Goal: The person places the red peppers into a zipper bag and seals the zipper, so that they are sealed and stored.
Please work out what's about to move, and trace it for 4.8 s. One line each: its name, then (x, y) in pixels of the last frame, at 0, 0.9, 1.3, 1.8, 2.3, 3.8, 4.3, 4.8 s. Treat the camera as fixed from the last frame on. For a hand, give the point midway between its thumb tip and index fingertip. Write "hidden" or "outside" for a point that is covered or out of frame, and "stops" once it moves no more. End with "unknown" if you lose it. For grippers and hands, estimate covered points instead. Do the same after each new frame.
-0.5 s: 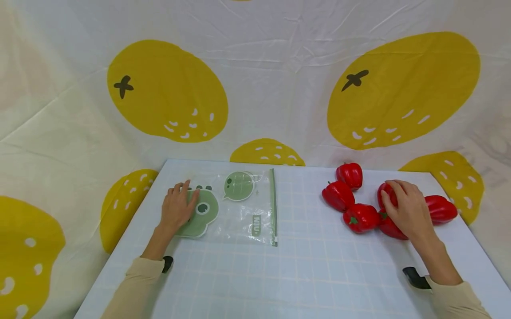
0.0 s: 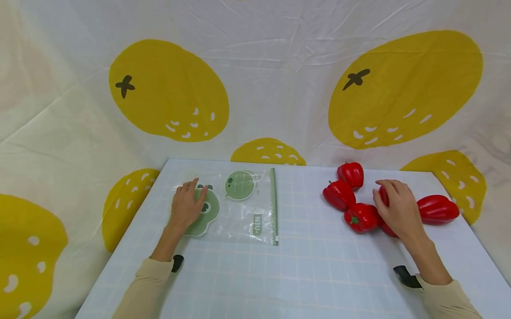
left hand: (199, 184) (218, 182) (228, 182) (241, 184) (255, 187) (274, 207) stops
right hand: (377, 192) (352, 190) (341, 190) (327, 192) (312, 194) (287, 201) (282, 203) (278, 204)

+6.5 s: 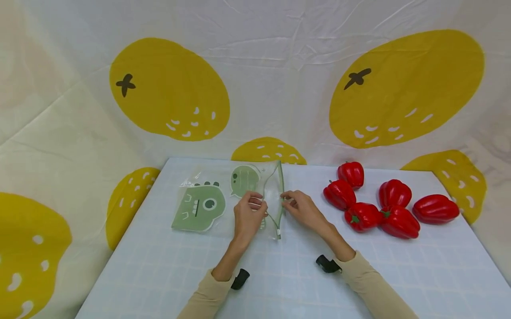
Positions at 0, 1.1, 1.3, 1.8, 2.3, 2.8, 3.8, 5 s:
red bell pepper: (339, 194) (339, 194) (339, 194) (339, 194) (339, 195) (330, 191) (305, 187) (278, 192)
right hand: (282, 202) (316, 188) (322, 189) (332, 193) (333, 192) (330, 189) (310, 182) (283, 186)

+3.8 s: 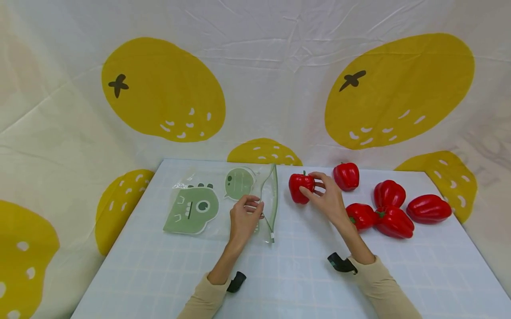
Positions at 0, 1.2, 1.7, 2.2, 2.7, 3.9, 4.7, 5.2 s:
red bell pepper: (302, 188) (274, 193) (270, 193) (264, 194) (259, 193) (247, 195) (242, 193) (242, 192)
right hand: (306, 183) (279, 187) (275, 188) (269, 190) (266, 189) (256, 190) (256, 189) (266, 192)

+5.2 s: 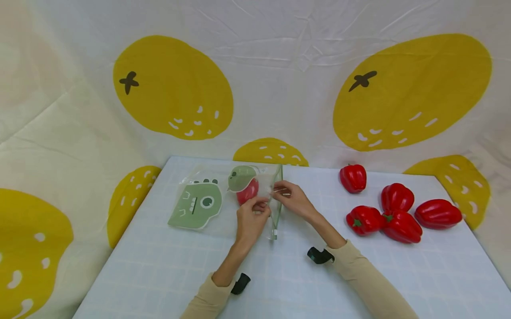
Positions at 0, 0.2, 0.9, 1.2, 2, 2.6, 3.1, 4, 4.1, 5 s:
red bell pepper: (364, 220) (364, 220) (364, 220) (364, 220) (364, 220) (364, 220) (362, 220) (358, 217) (356, 216) (335, 203)
right hand: (272, 192) (276, 192) (297, 194) (308, 196) (339, 207) (352, 219) (358, 227) (359, 220) (357, 219) (338, 203)

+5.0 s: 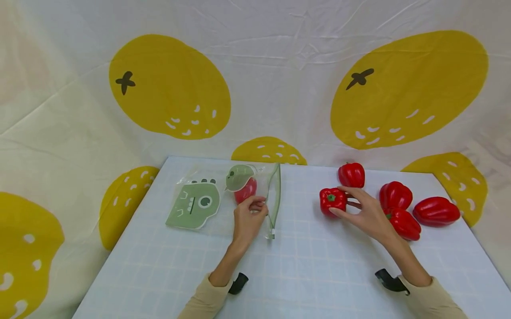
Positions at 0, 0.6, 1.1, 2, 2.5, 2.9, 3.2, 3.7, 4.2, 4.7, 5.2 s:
red bell pepper: (245, 191) (245, 191) (245, 191) (245, 191) (245, 191) (245, 191) (245, 191) (237, 192) (232, 194) (227, 196) (221, 195)
red bell pepper: (333, 201) (317, 196) (304, 191) (285, 190) (277, 191) (272, 192) (268, 193) (262, 194) (257, 193) (250, 194) (245, 194)
right hand: (337, 201) (322, 194) (310, 188) (291, 184) (282, 184) (277, 185) (273, 188) (271, 186) (268, 189) (263, 190) (258, 190)

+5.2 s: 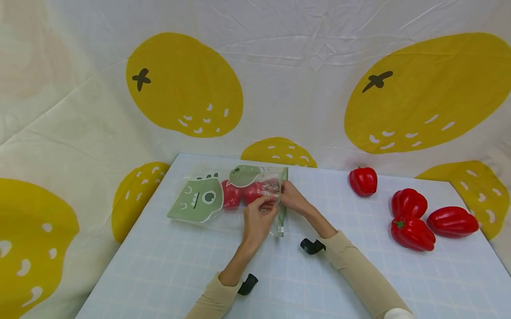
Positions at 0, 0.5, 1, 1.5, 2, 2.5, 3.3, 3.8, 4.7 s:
right hand: (267, 190) (262, 189) (271, 191) (280, 185) (296, 180) (315, 174) (347, 169) (361, 169) (365, 174)

